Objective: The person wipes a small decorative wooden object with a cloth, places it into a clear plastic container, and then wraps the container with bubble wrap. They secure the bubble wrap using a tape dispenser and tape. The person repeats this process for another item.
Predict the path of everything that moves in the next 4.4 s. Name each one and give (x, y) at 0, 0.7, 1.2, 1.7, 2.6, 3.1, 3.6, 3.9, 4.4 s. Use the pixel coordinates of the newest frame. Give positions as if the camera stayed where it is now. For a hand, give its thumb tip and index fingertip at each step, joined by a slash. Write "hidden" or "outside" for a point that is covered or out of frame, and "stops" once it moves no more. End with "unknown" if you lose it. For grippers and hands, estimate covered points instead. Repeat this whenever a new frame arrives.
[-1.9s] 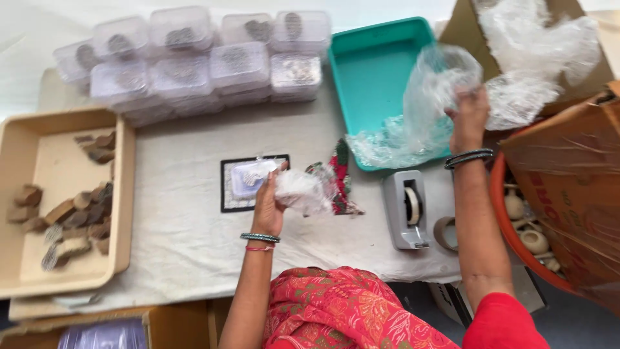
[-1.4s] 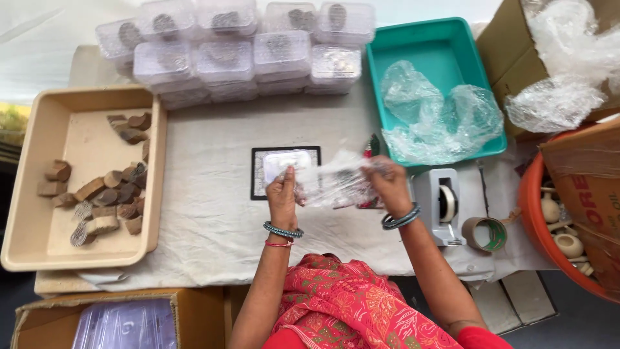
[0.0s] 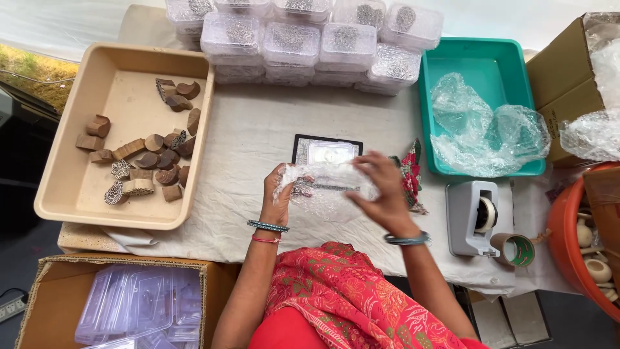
small bubble wrap sheet: (325, 190) (332, 202) (340, 196) (326, 210) (324, 211) (316, 209) (321, 201) (318, 188) (319, 210)
left hand: (298, 179)/(297, 168) (295, 190)/(302, 187) (302, 187)/(310, 187) (321, 193)/(325, 205) (323, 203)/(329, 207) (304, 193)/(314, 202) (318, 196)/(316, 193) (316, 191)/(313, 189) (319, 197)/(313, 198)
right hand: (345, 195)/(353, 165) (385, 172)/(385, 164) (414, 169)/(427, 146) (330, 175)/(329, 167) (340, 165)/(341, 167) (327, 182)/(330, 178) (329, 182)/(335, 176) (325, 191)/(324, 181) (331, 179)/(334, 177)

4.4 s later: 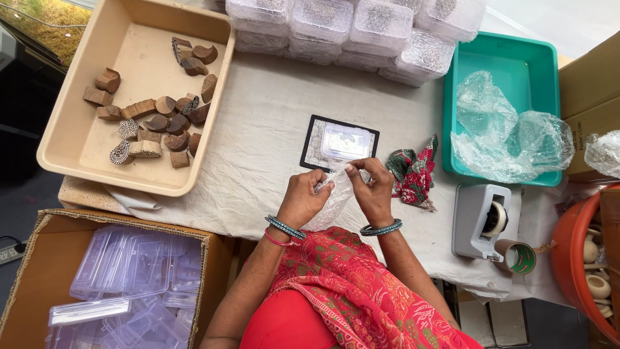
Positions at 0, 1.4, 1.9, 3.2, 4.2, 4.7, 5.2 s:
small bubble wrap sheet: (331, 197) (345, 170) (315, 173) (348, 149) (331, 181) (344, 173) (340, 169)
left hand: (333, 184)/(326, 185) (316, 180)/(321, 177) (293, 152)/(299, 148) (356, 168)/(363, 157) (321, 163)/(331, 166) (320, 166)/(327, 164) (297, 151)/(304, 149)
right hand: (348, 167)/(350, 166) (400, 121)/(391, 126) (357, 156)/(347, 144) (376, 138)/(372, 141) (353, 168)/(352, 155) (379, 142)/(379, 144) (399, 129)/(397, 133)

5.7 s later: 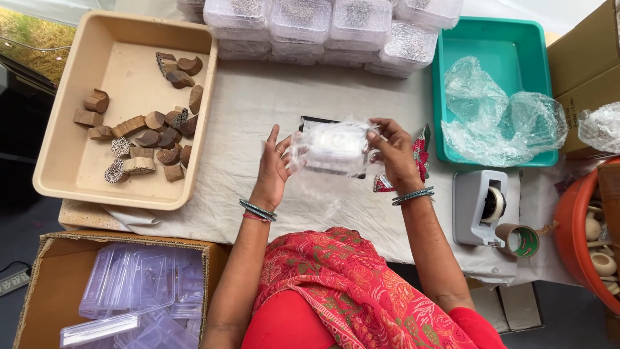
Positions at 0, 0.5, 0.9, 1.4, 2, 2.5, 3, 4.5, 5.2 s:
small bubble wrap sheet: (331, 160) (336, 156) (335, 155) (337, 152) (349, 157) (341, 151) (337, 142) (345, 140) (343, 143)
left hand: (262, 140)/(282, 128) (314, 156)/(292, 136) (288, 151)/(288, 137) (288, 173)/(282, 160) (325, 131)/(315, 126) (307, 129)/(296, 113) (338, 158)/(336, 124) (296, 146)/(288, 148) (312, 156)/(316, 160)
right hand: (367, 136)/(367, 122) (373, 137)/(374, 120) (375, 118)/(373, 97) (373, 148)/(380, 140) (378, 154)/(391, 144) (383, 135)/(388, 127) (345, 142)/(348, 126) (401, 149)/(403, 154) (375, 191)/(365, 165)

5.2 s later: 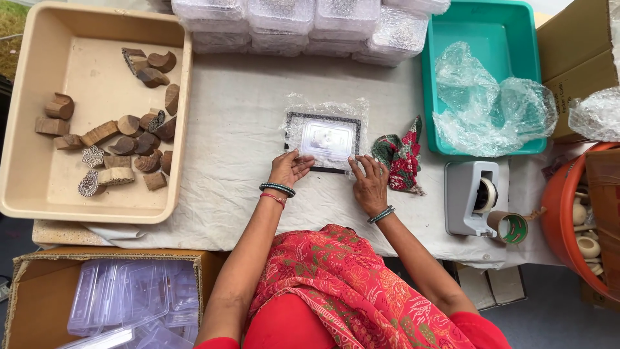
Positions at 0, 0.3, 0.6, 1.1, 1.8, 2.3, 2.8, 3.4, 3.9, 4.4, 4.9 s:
left hand: (295, 150)/(300, 154) (292, 140)/(299, 136) (296, 139)/(299, 132) (318, 167)/(322, 150) (323, 168)/(322, 144) (314, 161)/(320, 145) (307, 136)/(309, 122) (304, 136)/(307, 136) (321, 150)/(327, 133) stops
right hand: (361, 184)/(351, 158) (358, 156)/(361, 152) (335, 154)/(345, 135) (331, 145)/(337, 141) (325, 112)/(325, 91) (327, 145)/(322, 127) (325, 144)/(322, 134) (326, 146)/(323, 135) (330, 149)/(329, 142) (352, 180)/(346, 162) (338, 142)/(337, 138)

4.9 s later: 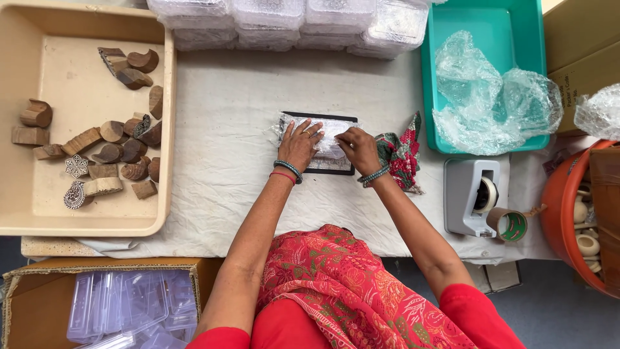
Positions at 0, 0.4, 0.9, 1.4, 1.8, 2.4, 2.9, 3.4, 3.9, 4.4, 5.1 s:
small bubble wrap sheet: (316, 139) (316, 137) (316, 138) (317, 137) (318, 138) (320, 137) (322, 138) (320, 140) (320, 138) (328, 139) (330, 139)
clear plastic container with wooden piece: (321, 139) (321, 138) (320, 139) (321, 137) (320, 138) (323, 138) (323, 139) (322, 140) (322, 138) (331, 140) (333, 141)
left hand: (317, 148)/(323, 133) (319, 149)/(320, 134) (320, 150)/(325, 120) (322, 147)/(321, 140) (321, 146)/(318, 141) (312, 139)/(308, 135) (317, 147)/(319, 133) (318, 145)/(318, 139) stops
right hand: (337, 141)/(337, 137) (331, 139)/(332, 136) (330, 144)/(332, 140) (349, 150)/(351, 142) (341, 140)/(344, 131) (329, 147)/(327, 138) (329, 148)/(329, 140) (346, 150)/(344, 140) (328, 167)/(336, 141) (402, 188)/(405, 182) (480, 227)/(479, 226)

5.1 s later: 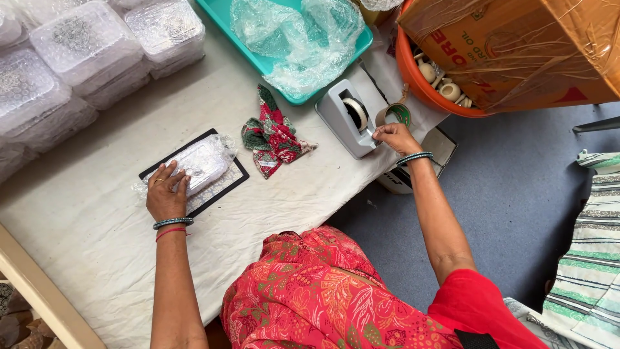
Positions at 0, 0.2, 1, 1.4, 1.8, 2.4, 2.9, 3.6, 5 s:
strip of clear tape: (371, 133) (373, 133) (380, 143) (394, 122) (268, 172) (197, 167) (194, 171) (192, 164) hidden
left hand: (190, 179)/(185, 173) (189, 179)/(185, 172) (192, 175)/(187, 169) (197, 174)/(195, 171) (201, 176)/(197, 171) (202, 177)/(200, 172) (204, 180)/(196, 173) (206, 179)/(198, 172) (146, 187)/(153, 196)
right hand: (373, 134)/(374, 134) (375, 135)/(376, 135) (383, 147)/(382, 149) (406, 131)/(405, 128) (272, 166)/(282, 158) (210, 172)/(211, 166) (213, 169)/(210, 164) (204, 162)/(196, 152) (181, 186)/(177, 185)

